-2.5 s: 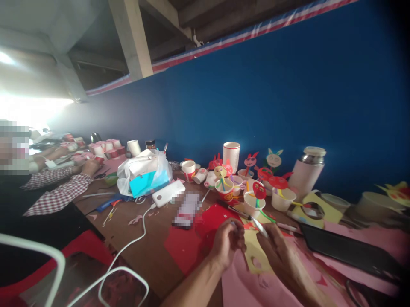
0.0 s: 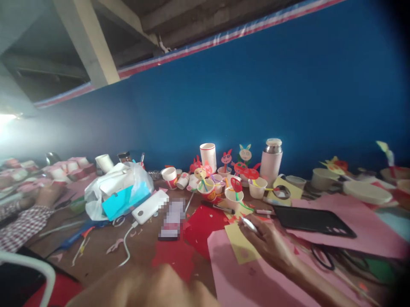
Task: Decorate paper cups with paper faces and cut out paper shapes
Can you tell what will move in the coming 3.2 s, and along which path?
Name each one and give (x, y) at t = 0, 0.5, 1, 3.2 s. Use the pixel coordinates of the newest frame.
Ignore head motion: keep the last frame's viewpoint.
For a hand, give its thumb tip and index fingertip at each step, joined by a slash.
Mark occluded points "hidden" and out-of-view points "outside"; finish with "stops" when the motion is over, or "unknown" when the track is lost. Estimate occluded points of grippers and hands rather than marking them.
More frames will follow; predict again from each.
white pen: (249, 225) (248, 228) (255, 210) (282, 252)
lavender pen cap: hidden hidden (234, 248) (225, 234)
right hand: (242, 224)/(243, 231) (240, 227)/(250, 239) (252, 216)/(247, 209) (263, 247)/(256, 241)

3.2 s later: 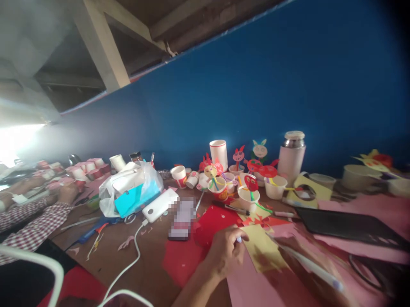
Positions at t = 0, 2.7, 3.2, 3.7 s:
white pen: (312, 266) hidden (293, 282) (300, 285)
lavender pen cap: (239, 240) hidden (257, 280) (255, 268)
yellow paper piece: (263, 247) (257, 238) (257, 238) (257, 248)
left hand: (239, 246)/(251, 246) (259, 284)/(266, 283) (257, 284)/(266, 281) (255, 272)/(270, 276)

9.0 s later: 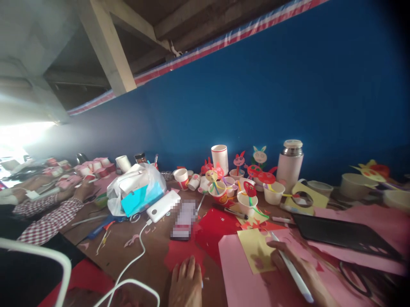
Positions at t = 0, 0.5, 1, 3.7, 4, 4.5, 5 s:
white pen: (294, 273) (293, 274) (297, 274) (126, 169) (128, 165) (145, 151) (291, 214)
white paper sheet with cutouts: hidden hidden hidden (125, 182) (124, 183) (120, 155) (260, 241)
left hand: (190, 282)/(198, 264) (192, 290)/(201, 270) (199, 289)/(208, 270) unknown
right hand: (275, 257)/(269, 249) (275, 261)/(269, 249) (279, 259)/(270, 248) (130, 173)/(126, 174) (132, 171)/(127, 172) (141, 151)/(139, 145) (268, 212)/(270, 210)

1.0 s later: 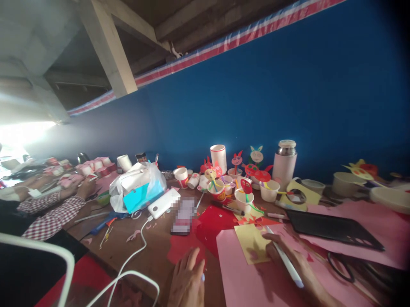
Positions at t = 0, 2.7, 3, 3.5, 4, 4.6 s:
white pen: (288, 263) (129, 168) (131, 164) (148, 150) (282, 206) (292, 242)
white paper sheet with cutouts: hidden (128, 180) (127, 181) (124, 153) (254, 231) (269, 266)
right hand: (272, 249)/(265, 241) (133, 171)/(129, 172) (135, 169)/(130, 170) (144, 149)/(142, 144) (261, 205)/(264, 204) (295, 251)/(282, 239)

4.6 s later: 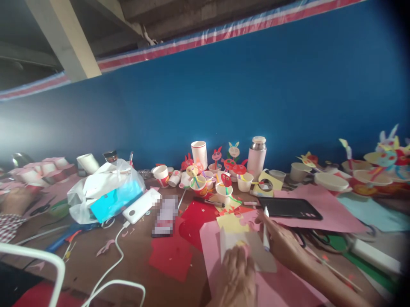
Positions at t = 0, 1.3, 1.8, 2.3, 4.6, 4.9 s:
white pen: (265, 226) (282, 237) (281, 245) (280, 247) (205, 215) (205, 215)
white paper sheet with cutouts: (247, 251) (239, 242) stops
black marker: (213, 204) (213, 204) (213, 204) (213, 204) (248, 219) (253, 231)
black marker cap: hidden hidden hidden hidden (237, 208) (241, 222)
left hand: (259, 283)/(252, 258) (256, 257)/(257, 255) unknown
right hand: (268, 233)/(257, 225) (264, 231)/(262, 233) (257, 237)/(262, 248) (257, 239)/(263, 249) (254, 221)/(250, 221) (262, 231)/(253, 224)

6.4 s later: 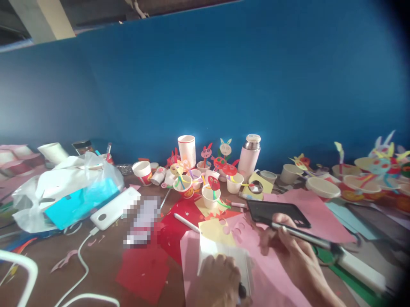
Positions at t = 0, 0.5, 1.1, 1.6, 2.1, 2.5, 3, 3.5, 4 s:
white paper sheet with cutouts: (224, 264) (219, 258) stops
black marker: (304, 236) (256, 254) (261, 251) (259, 255) (258, 254) (260, 257) (266, 252) (263, 255) (263, 253)
left hand: (245, 298)/(236, 274) (239, 276)/(237, 274) (234, 272)/(234, 267) (227, 268)/(230, 259) (229, 271)/(230, 261) (237, 279)/(233, 274) (234, 278)/(235, 272) (239, 278)/(234, 271) (239, 277)/(234, 276)
right hand: (280, 226)/(271, 223) (242, 248)/(237, 242) (239, 246)/(244, 258) (236, 250)/(243, 259) (236, 249)/(243, 260) (236, 251)/(244, 260) (242, 246)/(248, 258) stops

